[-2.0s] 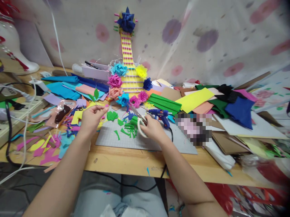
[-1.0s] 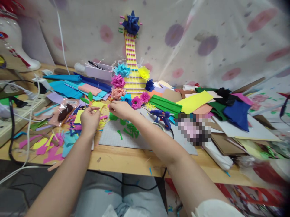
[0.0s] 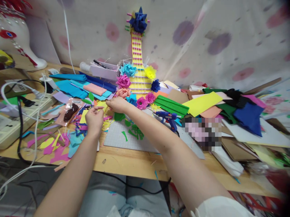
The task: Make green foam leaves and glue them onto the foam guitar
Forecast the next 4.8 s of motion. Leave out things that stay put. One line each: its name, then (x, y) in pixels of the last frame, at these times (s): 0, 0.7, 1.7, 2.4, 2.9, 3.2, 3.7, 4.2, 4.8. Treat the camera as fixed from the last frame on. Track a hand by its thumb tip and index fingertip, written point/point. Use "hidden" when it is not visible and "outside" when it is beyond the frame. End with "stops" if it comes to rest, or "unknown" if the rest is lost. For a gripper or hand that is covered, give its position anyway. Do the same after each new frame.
white-handled scissors: (162, 128) (162, 128) (162, 128) (156, 128) (151, 123) (143, 126) stops
green foam sprig with two leaves: (90, 99) (98, 100) (121, 106) (117, 103) (117, 103) (119, 103) stops
left hand: (103, 110)/(103, 108) (108, 112)/(109, 109) (127, 119)/(125, 118) (126, 115)/(122, 116) stops
right hand: (111, 106)/(109, 106) (121, 128)/(120, 123) (127, 118)/(128, 118) (160, 133)/(162, 130) (145, 129)/(150, 118) (137, 132)/(144, 124) stops

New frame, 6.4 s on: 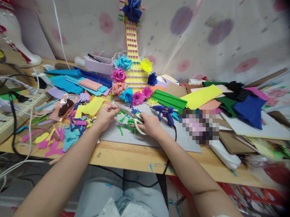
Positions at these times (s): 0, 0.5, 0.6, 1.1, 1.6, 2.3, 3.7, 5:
white-handled scissors: (134, 118) (138, 114) (139, 114) (132, 108) (135, 109) (135, 119) stops
left hand: (121, 110)/(118, 109) (122, 109)/(117, 110) (123, 109)/(118, 111) (123, 113)/(124, 107) (122, 110)/(116, 110) (124, 110)/(118, 111) (124, 111)/(120, 111) (123, 110)/(119, 109)
right hand: (133, 125)/(139, 119) (133, 120)/(139, 119) (131, 118)/(136, 116) (125, 114)/(128, 111) (130, 111)/(133, 113) (132, 126)/(139, 119) (131, 126)/(139, 119) (134, 124)/(140, 119)

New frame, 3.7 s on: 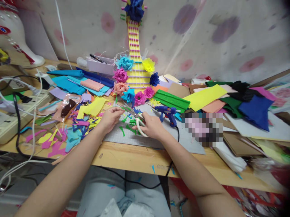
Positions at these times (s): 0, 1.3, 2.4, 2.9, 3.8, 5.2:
white-handled scissors: (137, 120) (138, 120) (151, 119) (163, 125) stops
green foam sprig with two leaves: (116, 99) (116, 99) (129, 105) (131, 104) (120, 112) (115, 102)
thin green foam stem strip: (125, 112) (125, 111) (130, 116) (135, 116) (133, 114) (122, 110)
left hand: (126, 111)/(122, 112) (125, 111)/(121, 110) (128, 117)/(127, 117) (134, 118)/(133, 118) (118, 123)/(117, 121) (122, 113)/(121, 111)
right hand: (133, 126)/(141, 120) (136, 124)/(142, 120) (154, 123)/(157, 120) (137, 118)/(139, 111) (135, 120)/(136, 112) (169, 122)/(176, 123)

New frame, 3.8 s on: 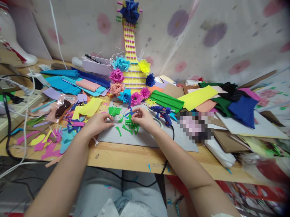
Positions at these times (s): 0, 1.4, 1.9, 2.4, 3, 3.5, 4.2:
blue hot glue gun: (163, 112) (163, 112) (167, 105) (137, 114) stops
green foam sprig with two leaves: (116, 112) (111, 102) (109, 100) (108, 101) stops
thin green foam stem strip: (129, 115) (118, 110) (118, 112) stops
left hand: (114, 124)/(113, 122) (119, 113)/(117, 111) (119, 112)/(115, 111) unknown
right hand: (131, 120)/(132, 112) (164, 122)/(171, 122) (161, 110)/(161, 111) (135, 118)/(136, 115) stops

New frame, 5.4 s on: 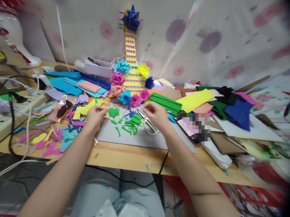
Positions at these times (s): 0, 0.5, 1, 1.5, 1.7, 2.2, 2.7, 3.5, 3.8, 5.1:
green foam sprig with two leaves: (96, 101) (96, 102) (97, 101) (109, 103) (116, 103) stops
thin green foam stem strip: (110, 107) (110, 109) (110, 109) (121, 114) (126, 117) stops
single green foam leaf: (114, 122) (114, 122) (111, 123) (131, 113) (136, 109) (131, 113) stops
left hand: (110, 108)/(103, 110) (110, 108)/(102, 110) (111, 109)/(103, 110) (120, 114)/(114, 114) (126, 117)/(120, 116) stops
right hand: (142, 110)/(143, 110) (114, 123)/(114, 121) (115, 124)/(113, 124) (132, 115)/(133, 114) (136, 111)/(137, 111) (131, 114)/(134, 112) (129, 114)/(135, 111) (128, 114)/(135, 110) (128, 114)/(135, 109) (131, 109)/(134, 112)

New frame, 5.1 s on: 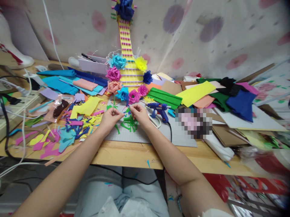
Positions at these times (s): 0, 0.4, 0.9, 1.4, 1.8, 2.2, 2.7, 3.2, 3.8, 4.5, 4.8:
green foam sprig with two leaves: (114, 102) (114, 103) (114, 103) (115, 103) (116, 102) (119, 102) (123, 105) stops
thin green foam stem strip: (125, 113) (125, 113) (125, 113) (126, 112) (130, 108) (129, 108) (129, 108) (127, 109) hidden hidden hidden
single green foam leaf: (128, 109) (129, 109) (129, 109) (131, 108) (136, 105) (135, 104) (134, 104) (133, 105) (132, 106) stops
left hand: (126, 114)/(119, 114) (126, 114)/(119, 114) (126, 114)/(119, 114) (126, 114)/(120, 114) (117, 105)/(122, 112) (122, 108)/(125, 113) (125, 110)/(127, 115) (126, 110)/(125, 115) stops
right hand: (129, 106)/(132, 109) (125, 109)/(131, 107) (124, 111)/(131, 107) (126, 111)/(131, 107) (132, 108)/(137, 103) (130, 108)/(136, 105) (130, 106)/(135, 104) (128, 108)/(133, 106) stops

